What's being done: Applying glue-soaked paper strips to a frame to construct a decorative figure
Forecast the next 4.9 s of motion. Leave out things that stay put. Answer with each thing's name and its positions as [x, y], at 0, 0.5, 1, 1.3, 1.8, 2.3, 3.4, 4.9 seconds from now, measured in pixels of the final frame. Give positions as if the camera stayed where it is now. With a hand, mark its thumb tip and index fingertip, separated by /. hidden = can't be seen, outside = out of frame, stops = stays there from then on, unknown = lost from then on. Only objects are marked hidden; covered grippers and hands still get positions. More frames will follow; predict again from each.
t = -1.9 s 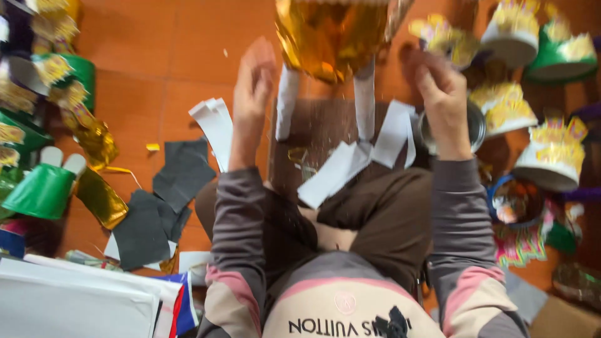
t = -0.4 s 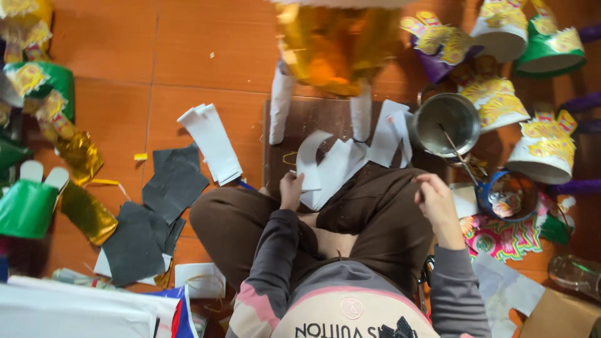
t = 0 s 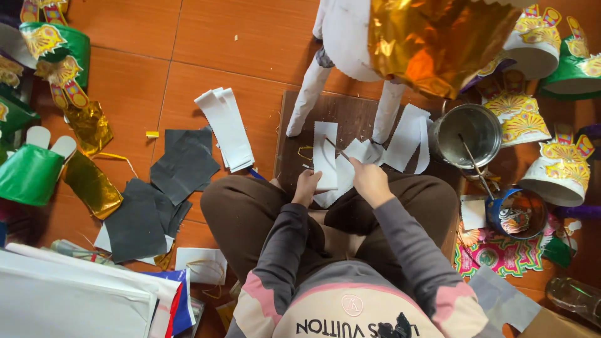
white paper strip with serrated edge: [325, 155] [324, 150] [322, 145] [326, 151] [328, 157] [328, 156] [352, 152] outside
thin glue brush: [339, 150] [345, 192] [353, 206] [347, 166] [333, 143] [330, 144] [472, 154] hidden
left hand: [321, 172]/[314, 173] [320, 169]/[321, 171] [321, 159]/[318, 161] [319, 166]/[318, 169] [321, 174]/[319, 177] [322, 173]/[320, 176] [343, 147]/[352, 145] outside
right hand: [358, 167]/[352, 160] [365, 214]/[358, 205] [369, 230]/[363, 219] [365, 193]/[358, 179] [348, 164]/[341, 154] [346, 164]/[340, 155] [474, 185]/[478, 167] outside

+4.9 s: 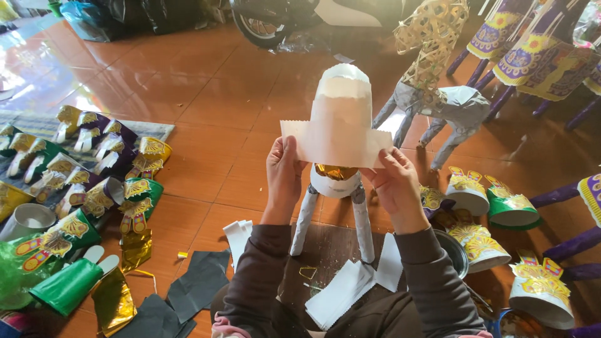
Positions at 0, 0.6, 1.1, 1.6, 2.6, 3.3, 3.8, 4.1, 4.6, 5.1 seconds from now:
white paper horse with gold muzzle: [338, 160] [338, 160] [338, 160] [338, 160] [338, 160] [338, 160] [338, 160] [339, 149] [323, 160] [328, 189]
left hand: [290, 140]/[295, 138] [313, 135]/[306, 124] [318, 131]/[318, 122] [319, 134]/[320, 128] [297, 128]/[310, 112] [284, 141]/[313, 134] [357, 226]/[337, 207] [354, 192]/[341, 186] [287, 200]/[291, 194] [286, 217]/[294, 201]
right hand: [383, 150]/[380, 146] [370, 148]/[363, 148] [362, 150]/[360, 153] [352, 139]/[354, 140] [363, 157]/[370, 131] [360, 168]/[362, 146] [399, 303]/[383, 295] [407, 297]/[389, 286] [377, 282]/[388, 261] [338, 272]/[345, 259]

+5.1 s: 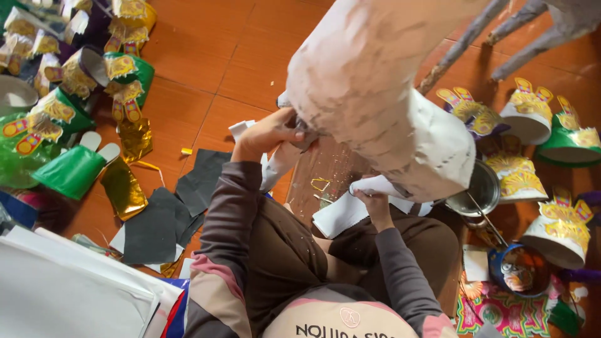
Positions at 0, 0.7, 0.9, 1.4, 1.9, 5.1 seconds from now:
white paper horse with gold muzzle: [376, 108] [360, 82] [353, 84] [360, 90] stops
left hand: [308, 137]/[320, 114] [145, 205]/[143, 194] [175, 277]/[173, 273] [209, 273]/[209, 267] [311, 197]/[313, 190] unknown
right hand: [353, 190]/[363, 178] [346, 142]/[346, 142] [351, 144]/[344, 153] [382, 191]/[381, 191] outside outside

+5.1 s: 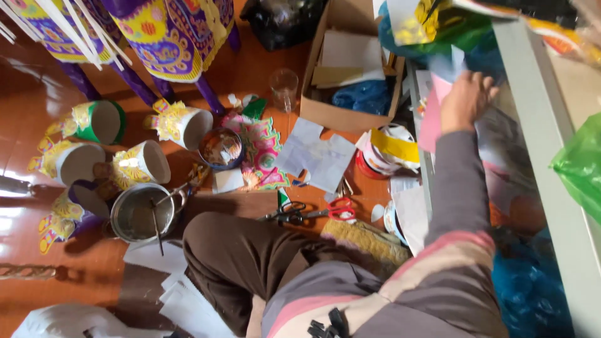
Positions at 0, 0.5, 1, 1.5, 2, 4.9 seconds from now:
bundle of printed pages with pink cover: [441, 101] [271, 148] [203, 328] [230, 309] [224, 324] outside
right hand: [460, 80]/[462, 80] [303, 145]/[303, 141] [223, 275]/[208, 266] [268, 312]/[263, 310] [277, 327]/[274, 322] unknown

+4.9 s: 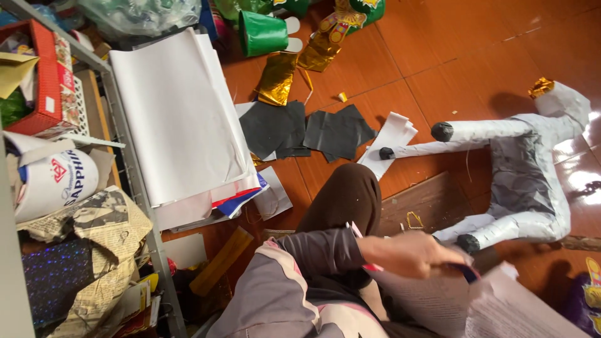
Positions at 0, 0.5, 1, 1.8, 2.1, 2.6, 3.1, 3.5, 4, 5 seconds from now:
bundle of printed pages with pink cover: [427, 296] [241, 70] [291, 126] stops
loose printed paper sheet: hidden hidden [478, 274] [519, 295] [478, 272] [499, 293] [460, 312] [469, 305] [490, 306] [472, 272]
left hand: [447, 270]/[470, 267] [209, 120]/[202, 116] [339, 162]/[353, 159] [501, 287]/[515, 273] [454, 219]/[462, 224] [467, 276]/[482, 285] [492, 296]/[489, 293] [481, 293]/[501, 250] [424, 188]/[433, 182] [499, 259]/[514, 239]

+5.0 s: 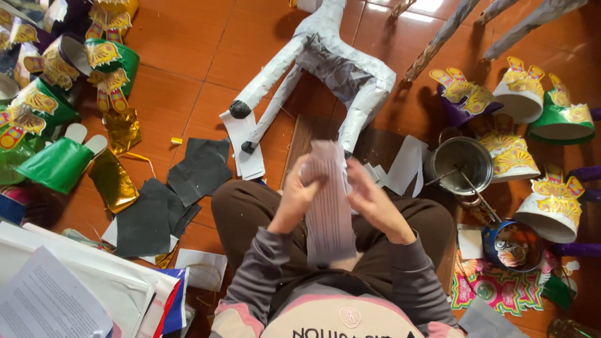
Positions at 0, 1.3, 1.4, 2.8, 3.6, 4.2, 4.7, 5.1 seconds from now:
white paper horse with gold muzzle: [338, 66] [338, 66] [338, 66] [338, 66] [338, 66] [329, 56] [303, 127] [312, 127]
loose printed paper sheet: [329, 205] [334, 208] [335, 209] [336, 207] [317, 191] [282, 170] [327, 178] [335, 182]
left hand: [333, 179]/[326, 157] [331, 205]/[324, 171] [334, 206]/[328, 176] [338, 212]/[332, 196] [311, 196]/[307, 183] [278, 182]/[275, 169] [320, 187]/[324, 176] [325, 185]/[338, 183]
right hand: [346, 190]/[343, 168] [339, 200]/[346, 175] [341, 198]/[342, 185] [353, 202]/[337, 200] [347, 190]/[337, 173] [345, 127]/[350, 103] [394, 198]/[397, 179] [395, 198]/[397, 181]

